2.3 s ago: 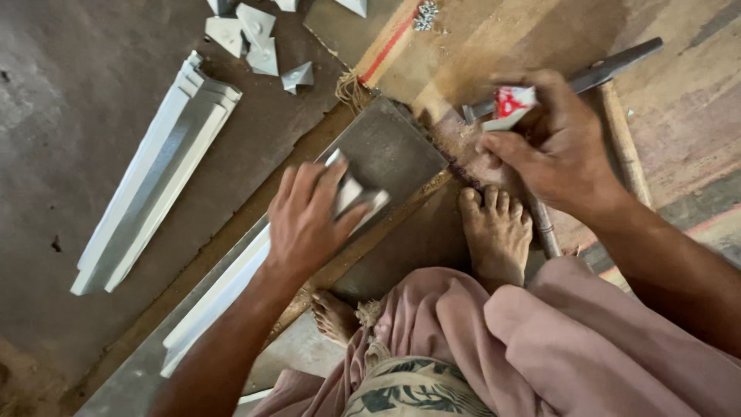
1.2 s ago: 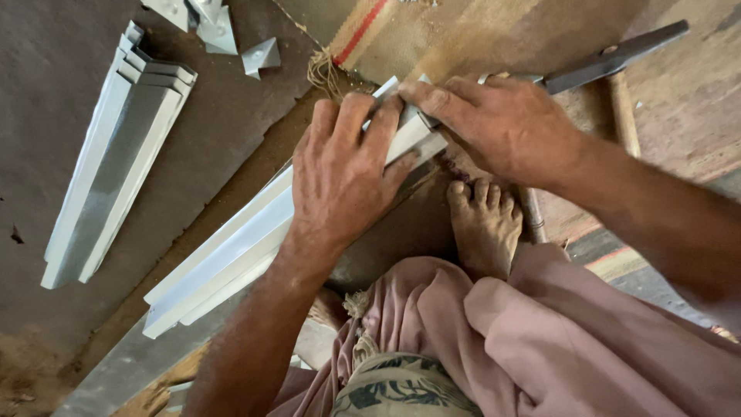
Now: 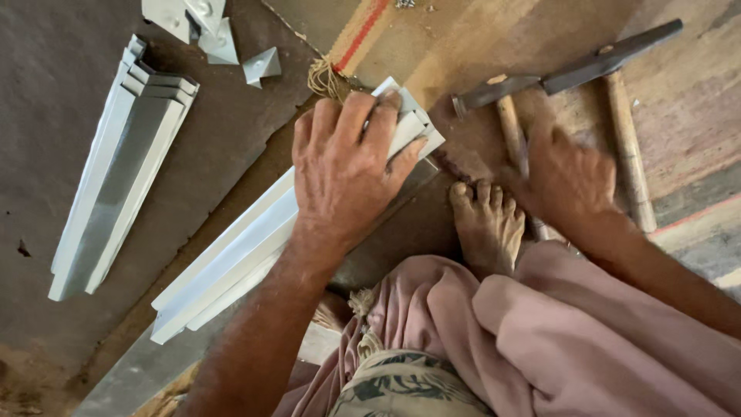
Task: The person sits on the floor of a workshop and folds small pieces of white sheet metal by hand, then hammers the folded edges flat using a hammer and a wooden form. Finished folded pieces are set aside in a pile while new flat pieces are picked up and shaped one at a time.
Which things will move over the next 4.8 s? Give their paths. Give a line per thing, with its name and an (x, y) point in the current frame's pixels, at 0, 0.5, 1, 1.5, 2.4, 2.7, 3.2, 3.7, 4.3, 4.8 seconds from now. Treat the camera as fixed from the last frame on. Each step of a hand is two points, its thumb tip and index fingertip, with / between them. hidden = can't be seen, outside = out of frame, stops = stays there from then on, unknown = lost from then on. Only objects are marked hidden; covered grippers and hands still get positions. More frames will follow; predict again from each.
long white sheet-metal channel: (284, 222) (285, 230) (286, 227) (277, 229) (258, 204) (248, 197) (227, 206) (252, 214) (256, 216) (256, 221)
small folded metal corner piece: (411, 110) (406, 113) (403, 119) (407, 127) (360, 95) (365, 99) (327, 61) (369, 100) (379, 100) (378, 93)
small wooden-handled hammer: (514, 139) (509, 135) (490, 116) (505, 142) (520, 129) stops
large wooden-handled hammer with long dark head: (623, 127) (623, 127) (623, 127) (623, 127) (623, 127) (623, 127) (623, 127) (623, 127) (627, 116) (470, 151)
left hand: (420, 143)/(390, 98) (417, 149)/(388, 106) (408, 151)/(382, 113) (412, 152)/(406, 97) (377, 114)/(392, 90) (359, 69)/(383, 97) (298, 36)/(343, 14) (349, 72)/(397, 80) (357, 71)/(409, 75) (350, 82)/(406, 58)
right hand: (501, 175)/(543, 102) (521, 166)/(526, 135) (498, 143)/(490, 134) (512, 178)/(513, 152) (444, 26)/outside (443, 5)/outside (380, 113)/(380, 112) (452, 106)/(448, 101) (617, 157)/(639, 160) (492, 195)/(519, 186)

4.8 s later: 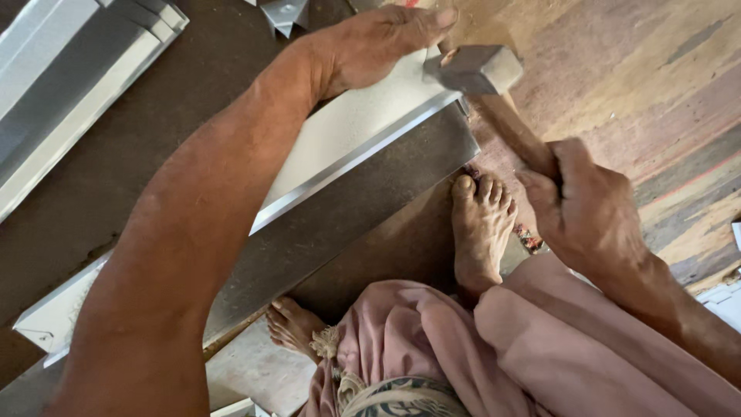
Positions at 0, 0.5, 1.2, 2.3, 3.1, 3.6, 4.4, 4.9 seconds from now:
long white sheet-metal channel: (255, 199) (249, 199) (222, 205) (209, 208) (203, 216) (262, 293) (253, 283) (268, 286)
small folded metal corner piece: (433, 64) (434, 67) (429, 57) (427, 50) (429, 57) (444, 120) (434, 108) (436, 111)
large wooden-handled hammer with long dark head: (519, 133) (583, 143) outside hidden (629, 61) (652, 103) stops
left hand: (445, 32)/(447, 41) (449, 20)/(451, 49) (442, 1)/(438, 41) outside/(442, 14) outside (428, 166)/(477, 102) (422, 161)/(473, 107) (423, 173)/(473, 104)
right hand: (528, 180)/(551, 172) (576, 165)/(583, 168) (667, 163)/(659, 181) outside (593, 132)/(581, 165) (513, 0)/outside (560, 18)/(551, 18) (466, 135)/(469, 132)

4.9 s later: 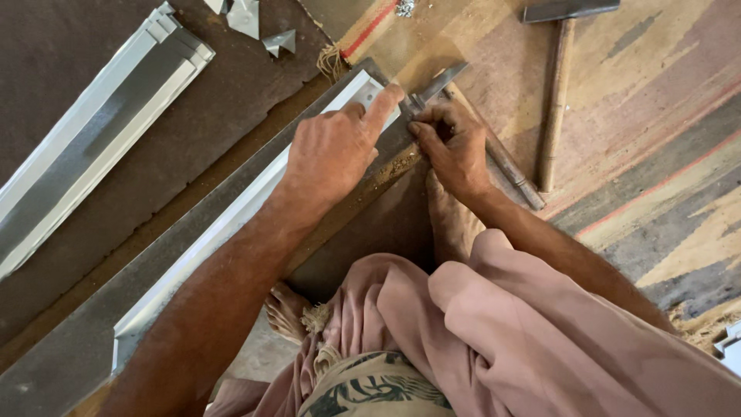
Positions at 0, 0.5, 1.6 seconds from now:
long white sheet-metal channel: (241, 226) (308, 291) (294, 242)
small folded metal corner piece: (370, 95) (421, 191) (417, 121)
left hand: (373, 149)/(393, 85) (423, 221)/(431, 156) (406, 152)/(411, 97)
right hand: (416, 124)/(419, 122) (447, 170)/(413, 182) (568, 109)/(585, 107)

